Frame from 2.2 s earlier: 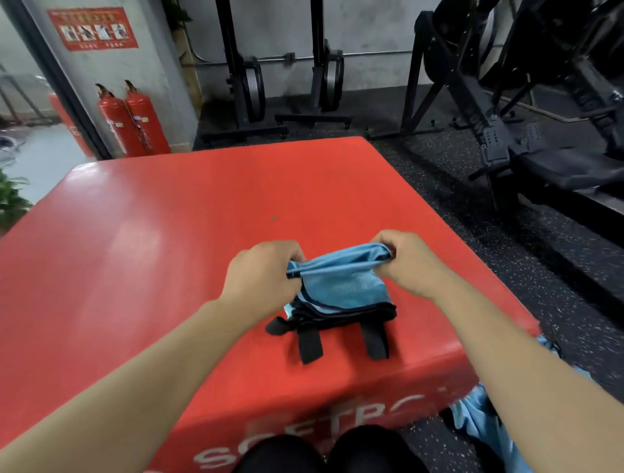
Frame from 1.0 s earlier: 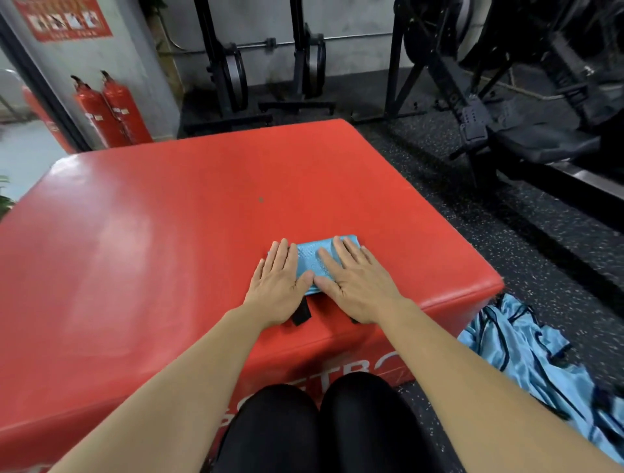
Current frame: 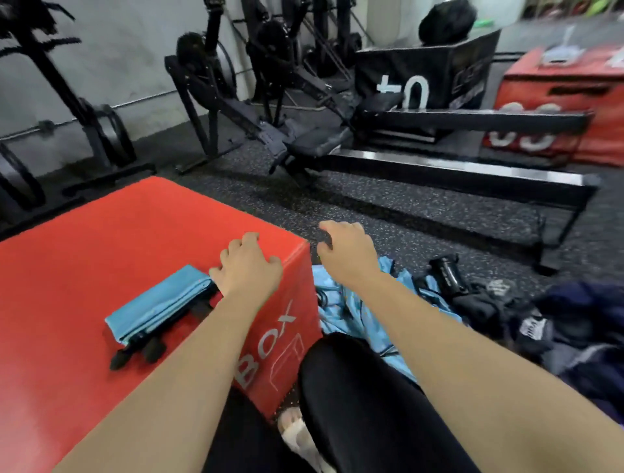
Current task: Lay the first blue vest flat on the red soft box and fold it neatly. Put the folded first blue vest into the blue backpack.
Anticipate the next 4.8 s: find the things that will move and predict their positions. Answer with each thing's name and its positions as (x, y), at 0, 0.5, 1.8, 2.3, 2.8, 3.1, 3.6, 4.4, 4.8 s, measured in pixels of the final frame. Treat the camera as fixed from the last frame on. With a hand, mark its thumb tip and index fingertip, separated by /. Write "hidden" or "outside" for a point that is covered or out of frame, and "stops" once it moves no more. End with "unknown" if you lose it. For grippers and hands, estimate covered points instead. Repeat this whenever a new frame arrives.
navy blue duffel backpack: (580, 336) (580, 336) (582, 364) (582, 363) (599, 344) (602, 344) (605, 336) (520, 206) (366, 148)
left hand: (269, 255)/(253, 234) (437, 236)/(427, 213) (521, 330)/(520, 317) (528, 344)/(526, 334) (560, 342)/(532, 340) (545, 336)/(550, 311) (547, 306)/(563, 290) (454, 172)/(459, 147) (285, 116)/(283, 82)
right hand: (323, 241)/(321, 223) (478, 248)/(476, 232) (570, 384)/(602, 397) (595, 379)/(589, 382) outside outside outside (616, 146)/(599, 157) (437, 52)/(426, 69)

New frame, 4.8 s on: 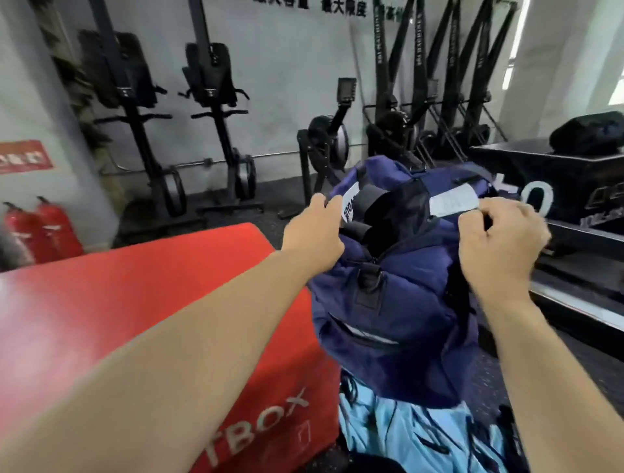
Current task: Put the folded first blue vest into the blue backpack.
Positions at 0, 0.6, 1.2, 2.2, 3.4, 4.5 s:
navy blue duffel backpack: (398, 273) outside outside outside outside (0, 365)
left hand: (324, 230)/(334, 201) outside outside outside outside outside
right hand: (478, 213)/(468, 224) (66, 216)/(70, 227) (68, 356)/(85, 359) (48, 352)/(51, 354) (49, 372)/(49, 353) (24, 347)/(24, 321)

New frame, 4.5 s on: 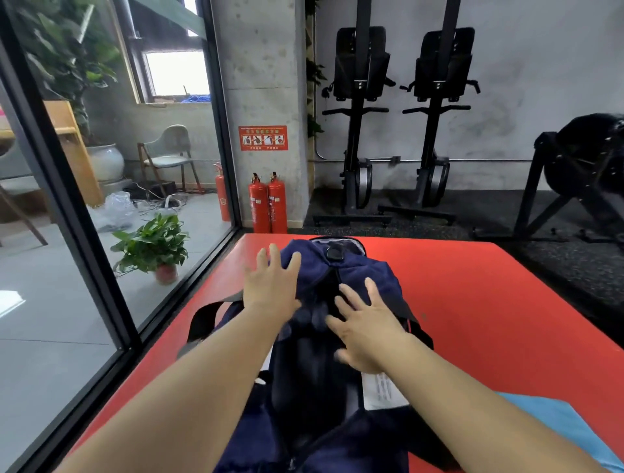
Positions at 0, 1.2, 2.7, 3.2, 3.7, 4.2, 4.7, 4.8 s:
light blue vest with black trim: (556, 427) (556, 427) (556, 427) (561, 448) (552, 442) (481, 313) (323, 326) (322, 322)
left hand: (297, 298)/(294, 248) (258, 316)/(294, 281) (380, 352)/(403, 309) (502, 422)/(471, 401) (507, 416)/(473, 403) (405, 284)/(382, 250) (279, 320)/(293, 307) (281, 319)/(295, 306)
right hand: (332, 342)/(327, 307) (355, 350)/(351, 308) (504, 342)/(483, 315) (601, 440)/outside (562, 440)/(582, 443) (494, 308)/(506, 315) (356, 330)/(335, 320) (360, 332)/(335, 317)

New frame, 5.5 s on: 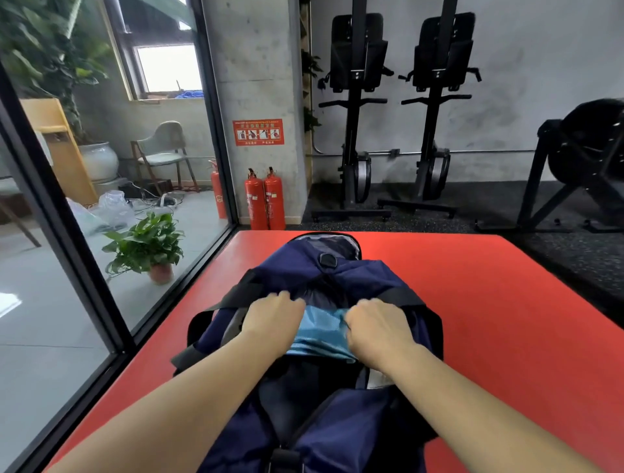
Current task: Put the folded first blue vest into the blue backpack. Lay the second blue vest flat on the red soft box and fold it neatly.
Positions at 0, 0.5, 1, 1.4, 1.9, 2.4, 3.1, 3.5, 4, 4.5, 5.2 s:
light blue vest with black trim: (321, 334) (314, 330) (174, 345) (174, 345) (174, 345) (174, 345) (174, 345) (174, 345) (174, 345) (174, 345) hidden
navy blue duffel backpack: (314, 363) (314, 363) (314, 363) (314, 363) (314, 363) (318, 365) (226, 362) (201, 360) (188, 340) (188, 340) hidden
left hand: (286, 314)/(295, 302) (288, 341)/(289, 310) (294, 332)/(300, 310) (426, 365)/(438, 316) (379, 363)/(372, 318) (219, 410)/(208, 380) (52, 406)/(64, 375) (27, 403)/(40, 372) (218, 347)/(210, 331) outside outside
right hand: (348, 321)/(349, 316) (337, 344)/(332, 319) (369, 331)/(363, 313) (538, 385)/(509, 337) (495, 414)/(503, 379) (373, 376)/(418, 382) (225, 376)/(269, 371) (190, 376)/(254, 364) (313, 390)/(365, 348) outside outside

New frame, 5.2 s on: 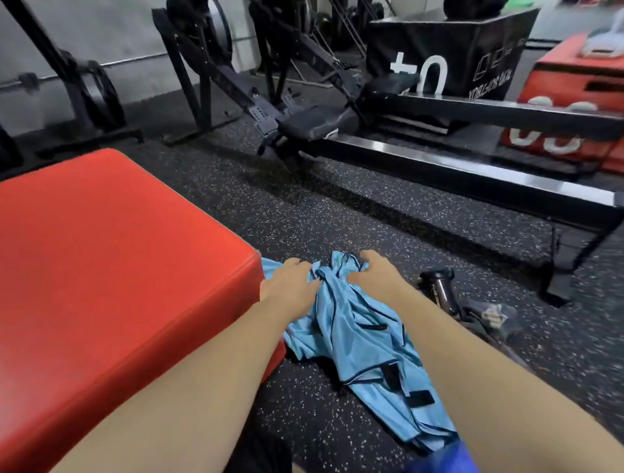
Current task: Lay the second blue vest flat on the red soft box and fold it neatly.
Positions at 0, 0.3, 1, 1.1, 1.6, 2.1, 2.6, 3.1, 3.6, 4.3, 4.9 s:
light blue vest with black trim: (343, 317) (343, 317) (336, 316) (336, 310) (351, 296) (345, 290) (338, 253) (308, 269) (322, 283) (295, 290) (273, 262)
left hand: (316, 278)/(308, 267) (333, 300)/(327, 290) (323, 316)/(322, 302) (323, 313)/(321, 300) (328, 274)/(328, 258) (299, 225)/(305, 223) (230, 217)/(235, 226) (214, 179)/(224, 184) (318, 217)/(314, 219) (283, 196)/(280, 205) (251, 188)/(240, 200)
right hand: (349, 276)/(363, 252) (363, 309)/(370, 303) (337, 316)/(344, 316) (337, 304)/(347, 306) (354, 261)/(354, 260) (334, 221)/(340, 223) (347, 196)/(355, 207) (383, 204)/(378, 206) (328, 201)/(332, 209) (305, 244)/(300, 223) (342, 197)/(349, 206)

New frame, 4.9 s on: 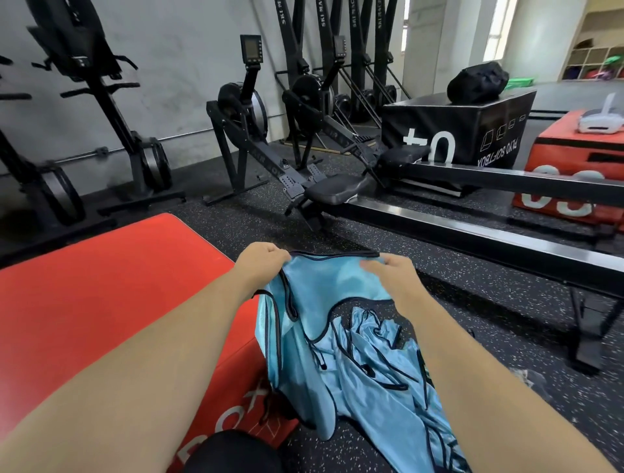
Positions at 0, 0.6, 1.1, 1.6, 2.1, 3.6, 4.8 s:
light blue vest with black trim: (307, 317) (345, 360) (348, 365) (358, 286) (299, 209) (116, 308) (75, 345)
left hand: (291, 257)/(282, 266) (286, 254)/(266, 264) (290, 256)/(276, 258) (309, 185)/(303, 194) (238, 124)/(233, 130) outside (30, 431)/(14, 386)
right hand: (361, 264)/(367, 272) (360, 236)/(389, 242) (393, 225)/(411, 240) (395, 174)/(417, 187) (320, 124)/(342, 131) outside (144, 357)/(161, 329)

